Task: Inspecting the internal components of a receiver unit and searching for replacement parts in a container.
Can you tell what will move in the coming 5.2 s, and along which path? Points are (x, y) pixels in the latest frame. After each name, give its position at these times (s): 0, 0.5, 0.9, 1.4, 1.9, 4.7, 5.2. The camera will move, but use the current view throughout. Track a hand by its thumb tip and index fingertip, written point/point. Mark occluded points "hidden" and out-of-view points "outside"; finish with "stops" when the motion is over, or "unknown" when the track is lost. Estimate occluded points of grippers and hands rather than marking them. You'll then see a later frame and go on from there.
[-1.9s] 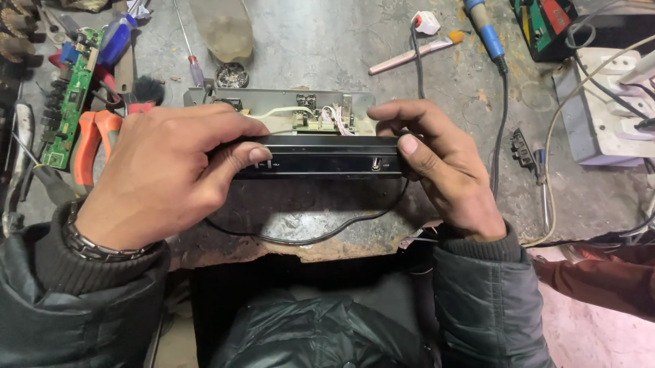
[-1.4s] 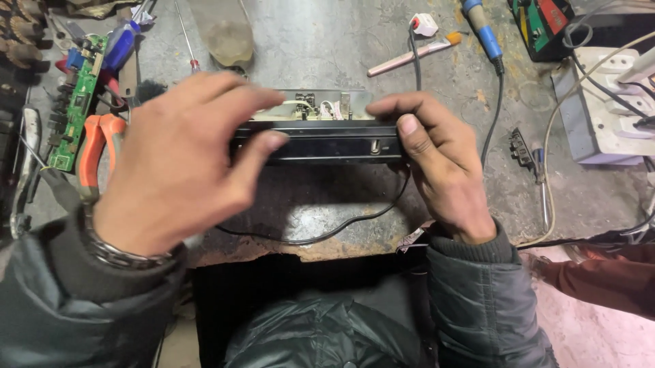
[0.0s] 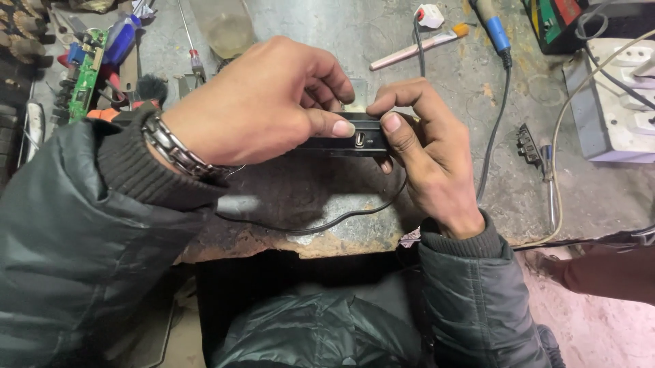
open receiver unit with black front panel: (256, 123) (261, 129) (260, 138) (251, 130) (248, 173) (250, 233) (276, 205)
left hand: (351, 132)/(346, 106) (349, 162)/(334, 117) (329, 193)/(316, 171) (305, 184)/(307, 187) (311, 198)/(319, 190) (296, 221)/(297, 207) (247, 254)/(261, 236)
right hand: (386, 115)/(376, 112) (382, 137)/(369, 127) (359, 182)/(352, 158) (362, 184)/(356, 166) (367, 191)/(357, 182) (380, 224)/(389, 227) (387, 216)/(379, 217)

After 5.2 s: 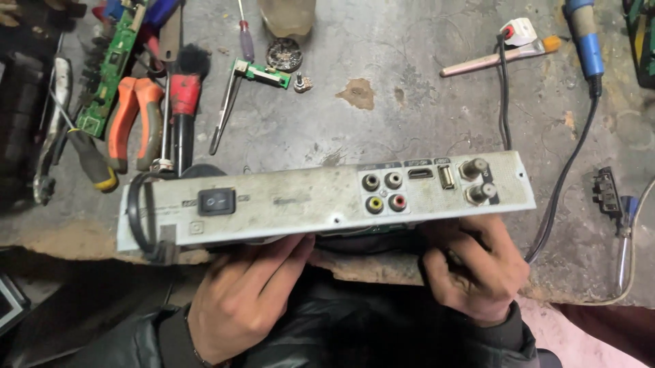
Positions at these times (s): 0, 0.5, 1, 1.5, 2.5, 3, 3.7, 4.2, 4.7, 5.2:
open receiver unit with black front panel: (327, 208) (330, 210) (322, 213) (317, 214) (310, 155) (314, 159) (313, 161) (313, 163) (315, 167) (317, 168)
left hand: (295, 259)/(311, 241) (287, 257)/(303, 249) (282, 252)/(302, 244) (269, 253)/(304, 245) (389, 235)/(383, 208) (395, 214)/(391, 203) (399, 221)/(390, 207) (405, 221)/(390, 210) stops
right hand: (444, 238)/(436, 237) (447, 238)/(438, 238) (439, 242)/(433, 242) (444, 240)/(432, 240) (429, 217)/(437, 199) (430, 222)/(439, 207) (432, 220)/(440, 208) (437, 225)/(454, 217) (441, 223)/(446, 222) (442, 225)/(447, 224)

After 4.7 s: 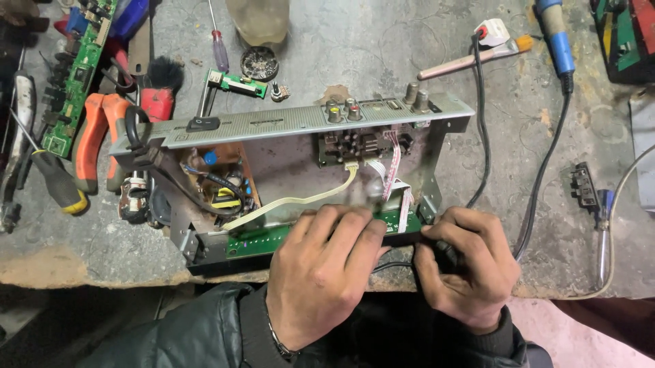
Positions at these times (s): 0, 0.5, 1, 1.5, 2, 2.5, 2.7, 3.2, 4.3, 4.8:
left hand: (389, 234)/(378, 222) (390, 235)/(378, 224) (395, 236)/(378, 223) (389, 235)/(379, 221) (372, 225)/(379, 220) (397, 240)/(382, 219) (394, 238)/(380, 223) (376, 228)/(387, 225) (401, 246)/(387, 230) (398, 246)/(388, 228)
right hand: (428, 231)/(432, 231) (429, 234)/(433, 232) (428, 232)/(433, 230) (427, 234)/(433, 232) (426, 233)/(430, 223) (425, 234)/(420, 223) (426, 233)/(421, 220) (425, 235)/(419, 229) (449, 236)/(435, 245) (447, 239)/(435, 243)

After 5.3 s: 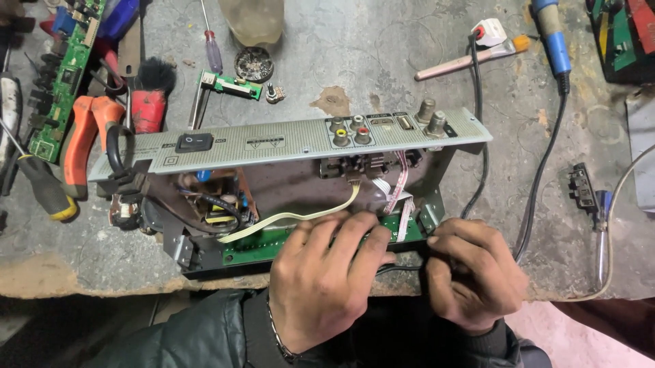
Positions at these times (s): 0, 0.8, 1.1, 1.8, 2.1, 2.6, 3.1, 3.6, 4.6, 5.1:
open receiver unit with black front panel: (297, 189) (299, 189) (299, 191) (302, 167) (300, 164) (304, 175) (300, 182) (307, 184) (302, 179) (303, 180)
left hand: (401, 246)/(384, 230) (391, 236)/(386, 228) (382, 236)/(391, 227) (401, 240)/(387, 214) (401, 235)/(384, 218) (357, 236)/(375, 196) (384, 223)/(373, 192) (390, 209)/(360, 182) (411, 211)/(422, 187) (402, 210)/(421, 166)
right hand: (446, 244)/(437, 241) (440, 242)/(430, 237) (440, 241)/(429, 239) (423, 239)/(424, 213) (426, 229)/(419, 209) (428, 233)/(412, 205) (441, 223)/(427, 180) (462, 211)/(450, 172) (460, 208)/(468, 184) (450, 232)/(434, 190)

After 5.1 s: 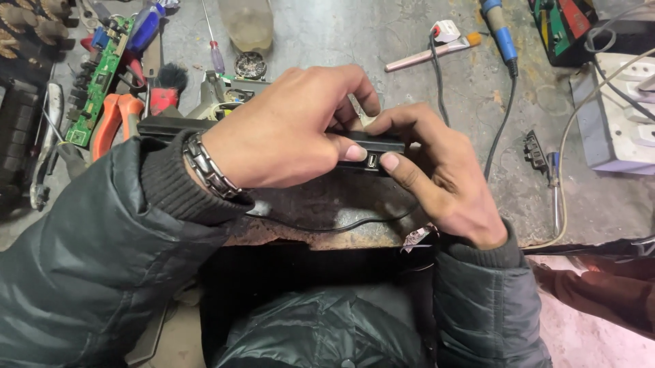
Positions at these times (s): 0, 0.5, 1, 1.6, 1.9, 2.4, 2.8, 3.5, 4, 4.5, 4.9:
open receiver unit with black front panel: (278, 128) (277, 128) (272, 127) (273, 129) (274, 131) (273, 131) (274, 133) (281, 138) (286, 134) (291, 128) (296, 134)
left hand: (358, 152)/(371, 118) (354, 152)/(369, 115) (350, 150)/(361, 108) (349, 156)/(357, 120) (351, 158)/(355, 120) (350, 160)/(354, 122) (349, 163)/(354, 125) (357, 200)/(356, 162) (352, 205)/(352, 156) (304, 178)/(317, 172) (321, 193)/(318, 177)
right hand: (386, 153)/(377, 131) (379, 153)/(386, 116) (379, 155)/(389, 120) (384, 156)/(387, 134) (383, 158)/(387, 131) (384, 160)/(388, 135) (383, 163)/(386, 142) (382, 195)/(383, 175) (393, 187)/(393, 167) (386, 197)/(390, 175) (383, 208)/(394, 182)

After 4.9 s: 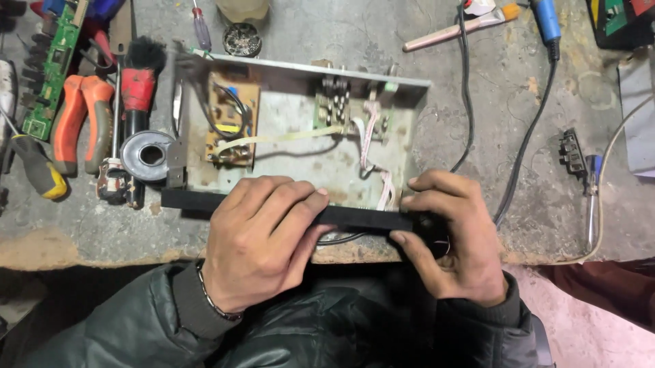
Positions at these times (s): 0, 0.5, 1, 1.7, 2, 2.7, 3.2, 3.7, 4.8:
open receiver unit with black front panel: (297, 141) (290, 139) (286, 140) (285, 139) (283, 140) (283, 140) (283, 141) stops
left hand: (327, 217)/(323, 196) (318, 211)/(320, 201) (312, 212)/(319, 205) (314, 210)/(318, 205) (312, 209)/(316, 206) (309, 207)/(316, 204) (313, 208)/(315, 204) (326, 225)/(334, 206) (333, 220)/(333, 202)
right hand: (398, 231)/(413, 202) (392, 226)/(410, 206) (393, 229)/(442, 198) (392, 227)/(435, 197) (392, 228)/(434, 197) (395, 225)/(396, 214) (395, 223)/(392, 214) (391, 227)/(389, 220) (394, 222)/(389, 215)

